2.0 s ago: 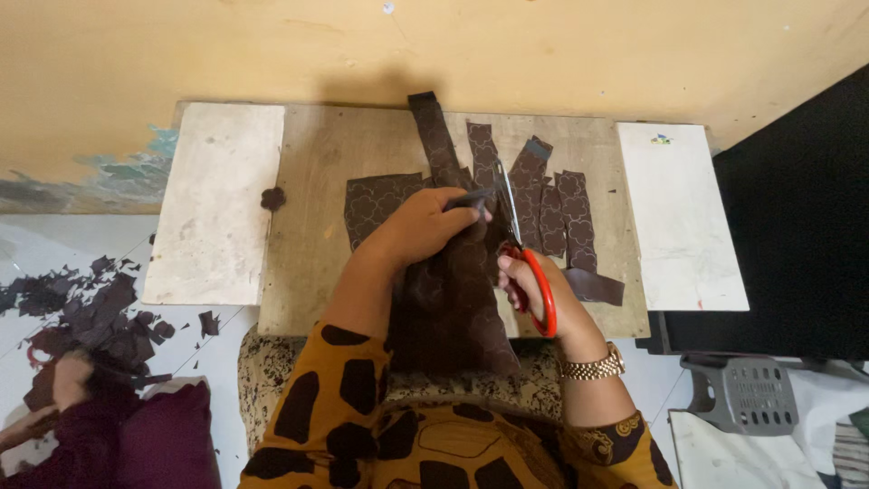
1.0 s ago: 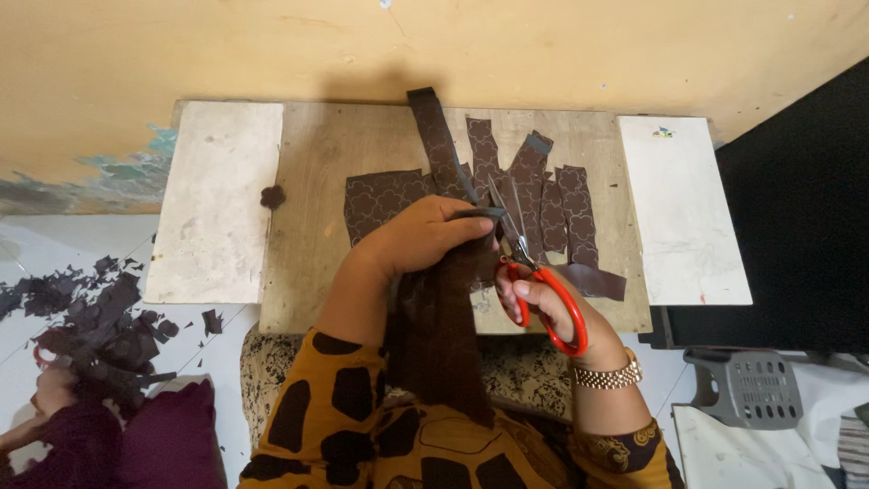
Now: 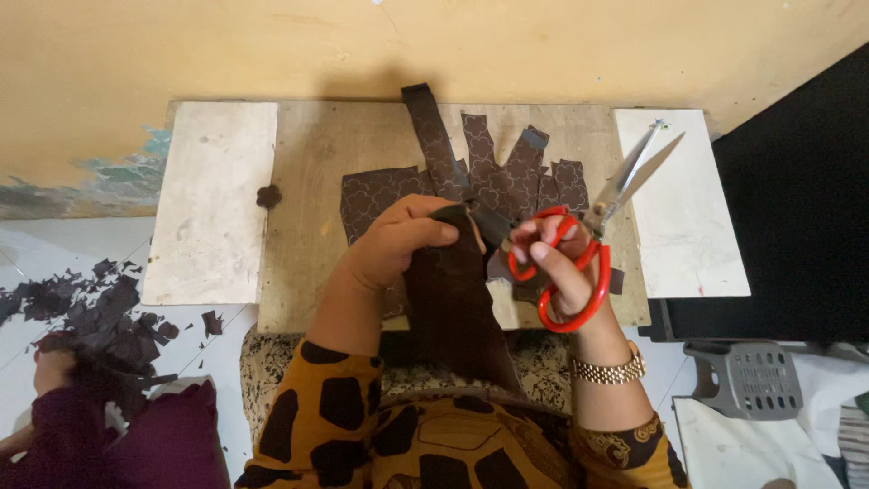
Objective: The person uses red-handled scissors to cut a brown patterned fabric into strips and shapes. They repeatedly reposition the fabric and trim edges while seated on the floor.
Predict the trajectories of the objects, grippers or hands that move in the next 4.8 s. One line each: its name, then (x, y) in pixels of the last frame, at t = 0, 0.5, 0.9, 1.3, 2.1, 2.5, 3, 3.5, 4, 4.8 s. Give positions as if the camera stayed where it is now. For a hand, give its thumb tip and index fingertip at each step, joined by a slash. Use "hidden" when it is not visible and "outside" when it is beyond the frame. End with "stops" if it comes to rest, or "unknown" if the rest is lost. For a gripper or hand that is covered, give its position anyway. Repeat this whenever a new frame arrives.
red-handled scissors: (595, 220) (526, 229) (535, 223) (606, 168) (617, 141) (612, 129) (607, 155) (620, 167) (629, 169) (633, 179)
brown flower-patterned fabric sheet: (452, 299) (445, 309) (451, 308) (437, 288) (486, 199) (489, 180) (481, 182) (478, 190) (487, 184) (443, 132)
narrow brown fabric strip: (497, 238) (499, 247) (498, 248) (534, 181) hidden hidden hidden hidden hidden hidden
left hand: (447, 236)/(471, 244) (467, 251)/(492, 242) (477, 256)/(492, 238) (456, 224)/(460, 219) (373, 80)/(412, 98) (436, 182)/(445, 149) (422, 164)/(436, 150) (387, 146)/(436, 138) (441, 211)/(450, 180) (421, 187)/(424, 145)
right hand: (534, 249)/(548, 253) (476, 276)/(463, 251) (495, 275)/(482, 231) (542, 178)/(570, 172) (543, 191)/(557, 167) (540, 181)/(536, 112) (553, 187)/(575, 188) (555, 206)/(577, 194) (569, 206)/(579, 190) (555, 196)/(579, 189)

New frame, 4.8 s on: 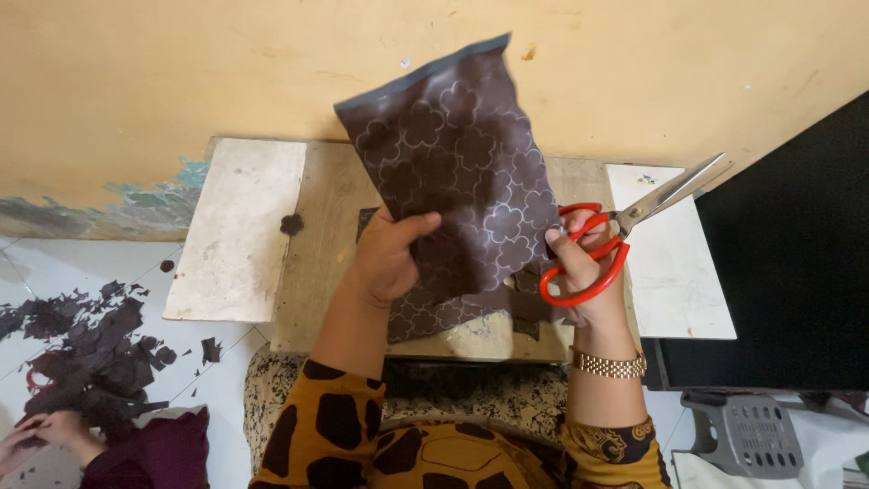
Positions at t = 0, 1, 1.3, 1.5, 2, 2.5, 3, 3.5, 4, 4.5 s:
red-handled scissors: (622, 223) (510, 274) (504, 267) (505, 264) (510, 271) (510, 269) (511, 264) (509, 264) stops
brown flower-patterned fabric sheet: (455, 174) (398, 151) (415, 152) (426, 151) (433, 156) (427, 155) (429, 151) (431, 155) (430, 159) (415, 160)
left hand: (433, 220)/(438, 184) (455, 204)/(465, 204) (461, 204)/(477, 191) (471, 209)/(494, 197) (466, 217)/(484, 185) (462, 208)/(482, 171) (462, 205)/(476, 171) (459, 206)/(472, 175) (458, 208)/(473, 179) (461, 211)/(463, 213)
right hand: (552, 235)/(574, 230) (476, 307)/(473, 304) (483, 298)/(471, 297) (490, 296)/(480, 298) (502, 296)/(470, 281) (503, 290)/(484, 304) (503, 285)/(489, 307) (500, 284)/(492, 310) stops

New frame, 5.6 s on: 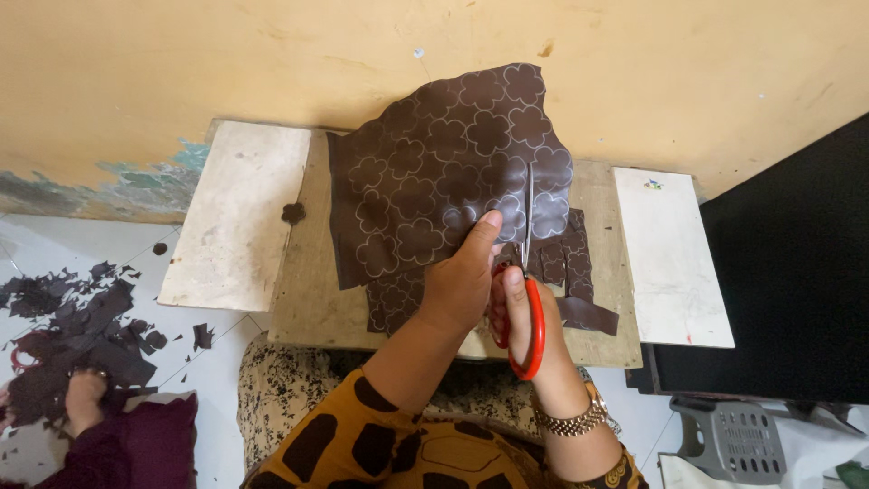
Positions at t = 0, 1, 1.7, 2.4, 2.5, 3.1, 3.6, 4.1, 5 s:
red-handled scissors: (523, 261) (533, 263) (541, 263) (547, 268) (547, 269) (548, 270) (555, 272) (550, 268) (545, 267)
brown flower-patterned fabric sheet: (451, 174) (453, 180) (465, 179) (471, 188) (467, 189) (454, 194) (467, 200) (463, 200) (456, 182)
left hand: (489, 218)/(497, 217) (499, 231)/(501, 233) (504, 238)/(506, 245) (515, 248)/(520, 268) (516, 249)/(522, 274) (512, 254)/(526, 276) (515, 255)/(522, 273) (516, 253)/(527, 284) (499, 244)/(502, 241)
right hand: (518, 268)/(500, 309) (529, 269)/(511, 302) (537, 270)/(509, 294) (541, 280)/(511, 298) (543, 286)/(508, 301) (544, 287)/(510, 301) (550, 293)/(507, 311) (546, 281)/(516, 306) (539, 278)/(518, 301)

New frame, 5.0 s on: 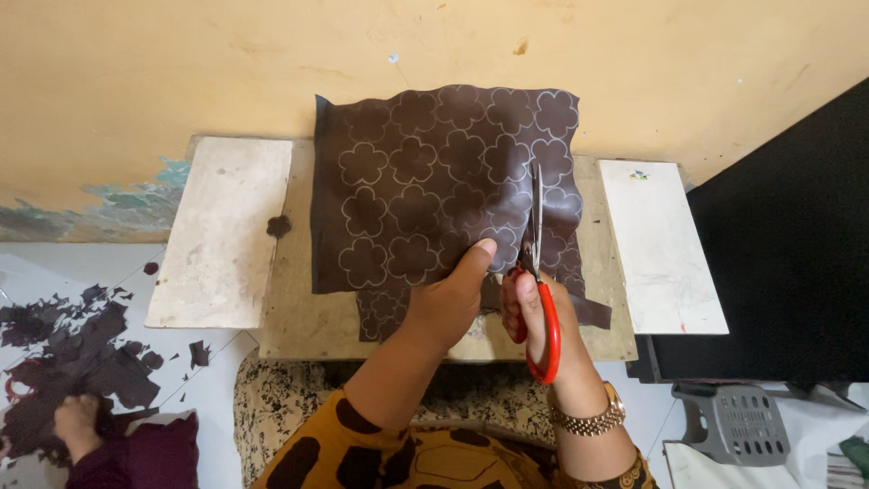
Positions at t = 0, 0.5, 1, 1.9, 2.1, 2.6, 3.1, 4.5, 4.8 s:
red-handled scissors: (534, 266) (536, 262) (535, 265) (529, 270) (523, 264) (502, 249) (518, 259) (546, 259) (552, 258)
brown flower-patterned fabric sheet: (439, 186) (446, 183) (446, 181) (443, 180) (435, 180) (423, 178) (439, 180) (465, 190) (473, 196)
left hand: (486, 246)/(489, 242) (487, 248)/(492, 239) (477, 251)/(482, 238) (469, 251)/(475, 233) (468, 247)/(472, 240) (450, 250)/(452, 246) (458, 250)/(471, 248) (489, 260)/(501, 249) (498, 264)/(506, 265)
right hand: (528, 278)/(509, 301) (533, 274)/(506, 296) (530, 284)/(514, 310) (525, 285)/(515, 322) (523, 275)/(503, 316) (533, 263)/(455, 298) (530, 277)/(486, 283) (545, 272)/(517, 306) (548, 267)/(521, 309)

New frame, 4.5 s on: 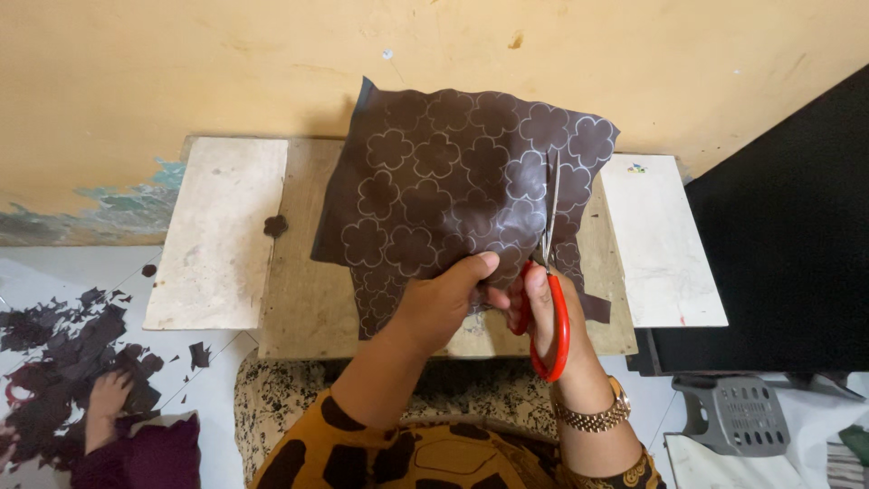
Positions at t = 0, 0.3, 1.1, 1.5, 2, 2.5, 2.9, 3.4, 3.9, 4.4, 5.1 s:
red-handled scissors: (545, 254) (550, 253) (560, 251) (556, 286) (530, 296) (530, 301) (530, 314) (517, 315) (514, 314) (518, 316) (531, 321)
brown flower-patterned fabric sheet: (462, 186) (470, 193) (502, 191) (540, 232) (464, 267) (465, 276) (469, 292) (469, 298) (451, 269) (468, 292) (467, 307)
left hand: (488, 257)/(499, 245) (497, 260)/(505, 261) (511, 262)/(518, 277) (465, 267)/(430, 191) (456, 239)/(460, 200) (482, 254)/(487, 223) (486, 265)/(487, 234) (476, 274)/(467, 241) (455, 252)/(435, 222) (469, 274)/(452, 241) (477, 292)/(460, 242)
right hand: (543, 268)/(516, 302) (546, 263)/(520, 305) (542, 271)/(524, 277) (548, 317)/(534, 309) (518, 320)/(510, 328) (528, 322)/(511, 344) (533, 338)/(501, 352) (519, 354)/(498, 351) (554, 354)/(495, 362) (506, 361)/(504, 358) (530, 358)/(497, 326)

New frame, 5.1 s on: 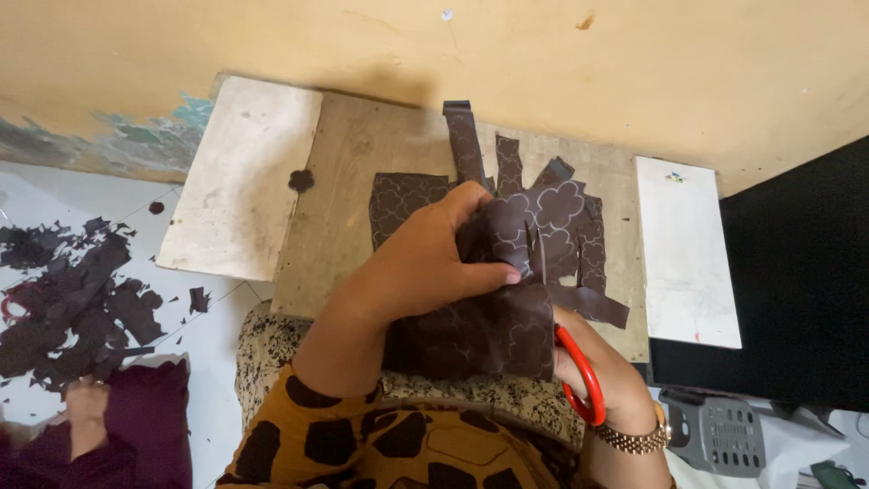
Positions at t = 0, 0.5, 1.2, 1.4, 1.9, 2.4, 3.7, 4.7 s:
brown flower-patterned fabric sheet: (496, 292) (503, 292) (500, 294) (499, 292) (499, 289) (504, 291) (526, 287) (525, 291)
left hand: (510, 278)/(497, 224) (518, 261)/(509, 228) (521, 267)/(509, 230) (519, 266)/(507, 232) (520, 264)/(505, 230) (522, 267)/(509, 234) (534, 253)/(535, 233) (534, 253)/(534, 228)
right hand: (549, 352)/(513, 315) (550, 356)/(520, 307) (533, 345)/(505, 311) (534, 349)/(505, 304) (534, 346)/(500, 299) (526, 340)/(500, 304) (537, 306)/(525, 253) (532, 333)/(524, 290)

